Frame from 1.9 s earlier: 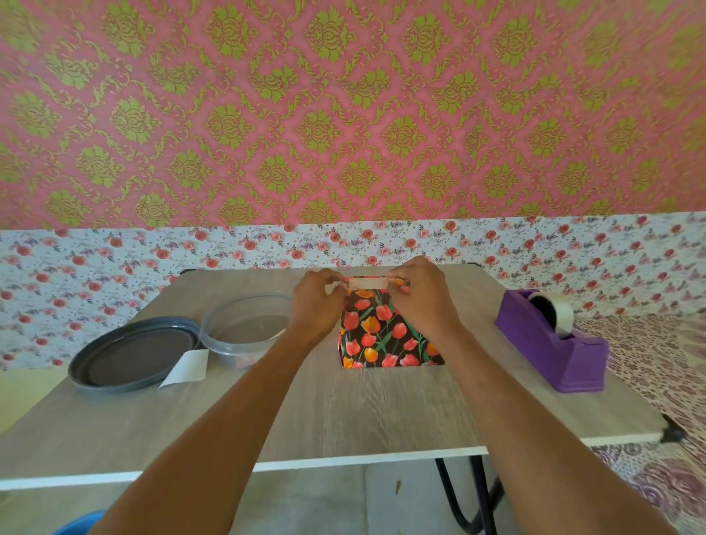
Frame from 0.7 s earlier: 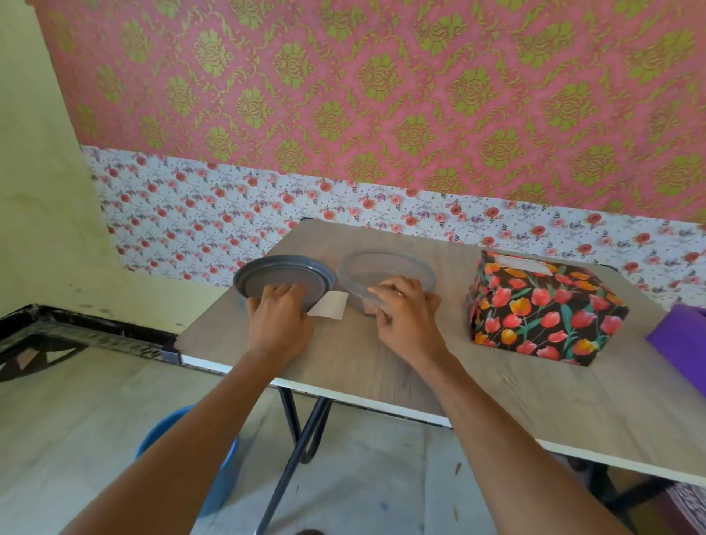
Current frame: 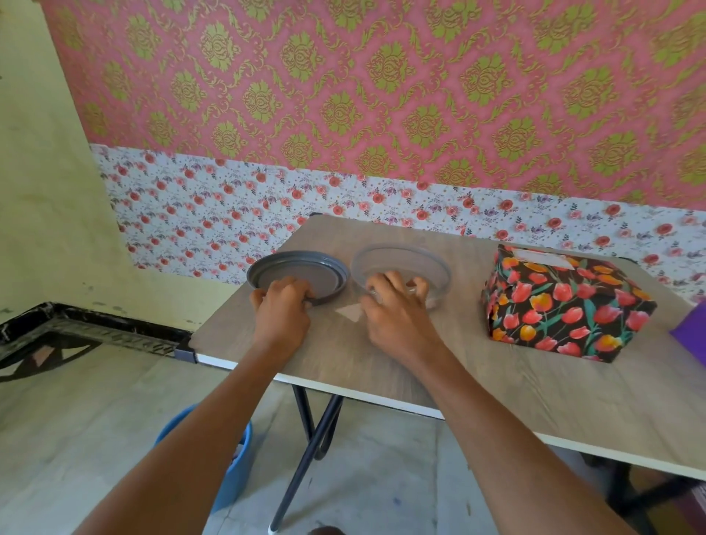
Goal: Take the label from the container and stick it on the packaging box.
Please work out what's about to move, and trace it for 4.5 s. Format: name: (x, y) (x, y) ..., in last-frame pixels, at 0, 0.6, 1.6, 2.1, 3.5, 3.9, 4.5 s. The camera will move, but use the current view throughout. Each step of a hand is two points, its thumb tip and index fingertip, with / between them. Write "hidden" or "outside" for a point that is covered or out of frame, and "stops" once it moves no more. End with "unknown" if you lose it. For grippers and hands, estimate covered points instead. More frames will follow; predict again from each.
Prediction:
round grey lid: (298, 276) (323, 244) (392, 262) (410, 263) (402, 268) stops
small white backing paper: (351, 312) (451, 324) (448, 321) (445, 317) hidden hidden hidden
left hand: (295, 305)/(309, 302) (292, 269)/(304, 250) (355, 258)/(347, 262) (384, 258)/(366, 264) (367, 266)/(369, 261) (365, 259)/(370, 260) (390, 263)/(375, 261)
right hand: (386, 321)/(375, 312) (475, 335)/(469, 327) (460, 324)/(459, 313) (452, 316)/(454, 305) (446, 302)/(459, 279) (432, 270)/(431, 259) (434, 276)/(438, 263)

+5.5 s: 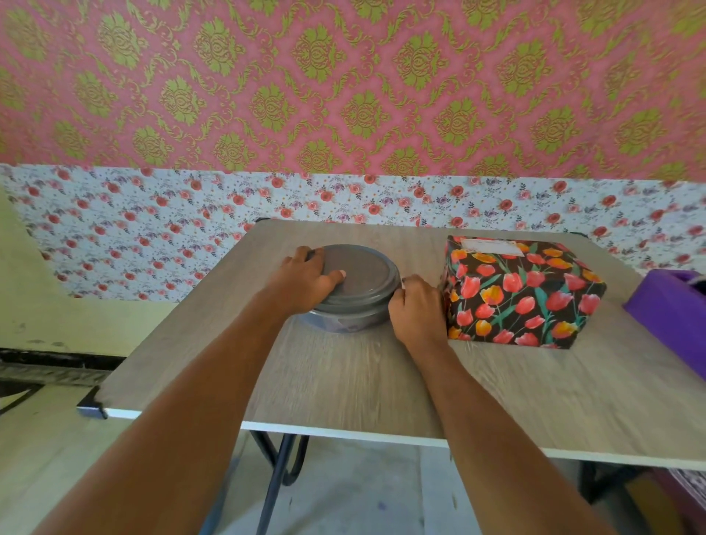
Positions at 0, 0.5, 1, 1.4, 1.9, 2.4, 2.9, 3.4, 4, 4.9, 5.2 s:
round grey lid: (352, 275) (350, 274) (341, 274) (331, 271) (324, 269) (307, 249) (305, 248) (303, 238) (297, 208) (300, 214) (300, 214)
clear round plastic container: (349, 314) (351, 310) (341, 310) (331, 308) (323, 307) (308, 284) (304, 278) (305, 266) (302, 232) stops
small white backing paper: hidden (406, 290) (403, 293) (399, 295) (383, 283) hidden hidden hidden hidden (348, 222) (383, 273)
left hand: (342, 269)/(324, 252) (331, 263)/(310, 260) (299, 269)/(287, 282) (288, 271)/(281, 282) (280, 271)/(276, 279) (261, 253)/(265, 260) (261, 251)/(260, 257) (263, 240)/(259, 244) (272, 215)/(268, 212) (286, 216)/(282, 228) (324, 255)/(327, 255)
right hand: (406, 291)/(404, 301) (417, 297)/(409, 299) (412, 306)/(413, 297) (406, 305)/(415, 293) (396, 276)/(393, 268) (354, 246)/(359, 258) (364, 245)/(358, 218) (371, 241)/(371, 246) (350, 227)/(350, 231) (352, 229)/(353, 232) (376, 275)/(385, 281)

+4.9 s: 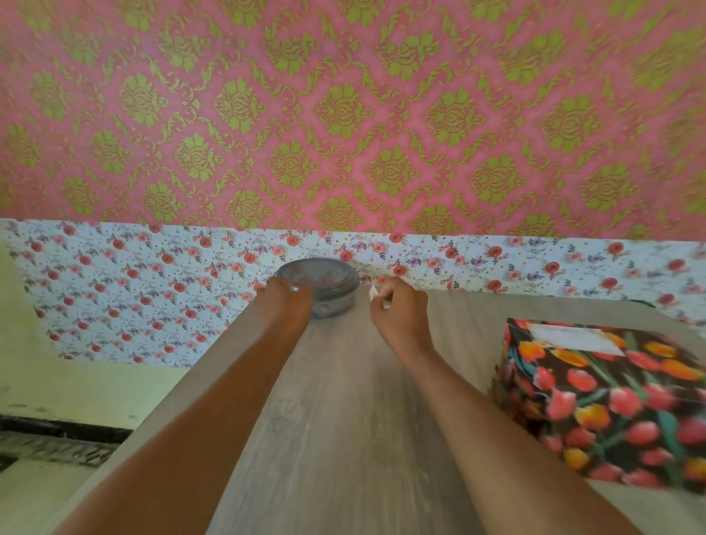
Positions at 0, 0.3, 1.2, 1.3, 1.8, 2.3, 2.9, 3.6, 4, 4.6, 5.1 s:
small white backing paper: (375, 293) (431, 376) outside outside (630, 375) (522, 297) (521, 296) (573, 435) (503, 444) (407, 356) (400, 228)
tulip-patterned box: (607, 399) (607, 399) (555, 379) (555, 380) (497, 332) (450, 287) (448, 281) stops
left hand: (303, 287)/(297, 299) (351, 345)/(355, 344) (592, 448)/(510, 381) (592, 442)/(524, 387) (485, 353)/(482, 346) (418, 292)/(424, 291) (415, 290)/(410, 284) (587, 476)/(570, 450) (463, 427)/(486, 443) (388, 343)/(392, 352) (379, 223)/(388, 216)
right hand: (380, 301)/(382, 305) (421, 376)/(436, 388) outside outside (589, 369)/(595, 363) (499, 299)/(531, 305) (511, 294)/(511, 293) (552, 399)/(526, 359) (509, 419)/(501, 408) (415, 345)/(415, 332) (408, 226)/(413, 216)

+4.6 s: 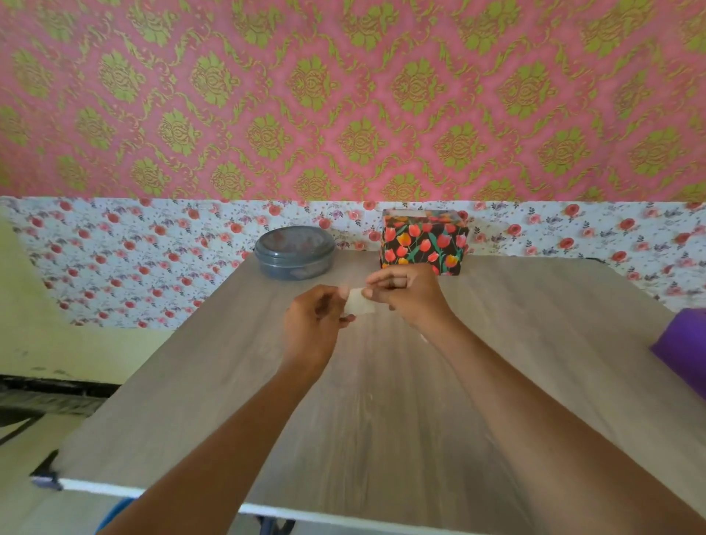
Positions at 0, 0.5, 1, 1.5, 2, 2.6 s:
small white backing paper: (360, 302) (348, 194) (258, 100) (51, 167) (43, 344) (120, 501)
left hand: (342, 291)/(347, 299) (332, 190)/(337, 184) (240, 111)/(235, 91) (43, 175)/(25, 167) (34, 349)/(29, 337) (100, 508)/(118, 496)
right hand: (367, 293)/(368, 283) (357, 192)/(361, 183) (272, 93)/(279, 85) (66, 165)/(77, 150) (62, 346)/(55, 329) (133, 500)/(132, 497)

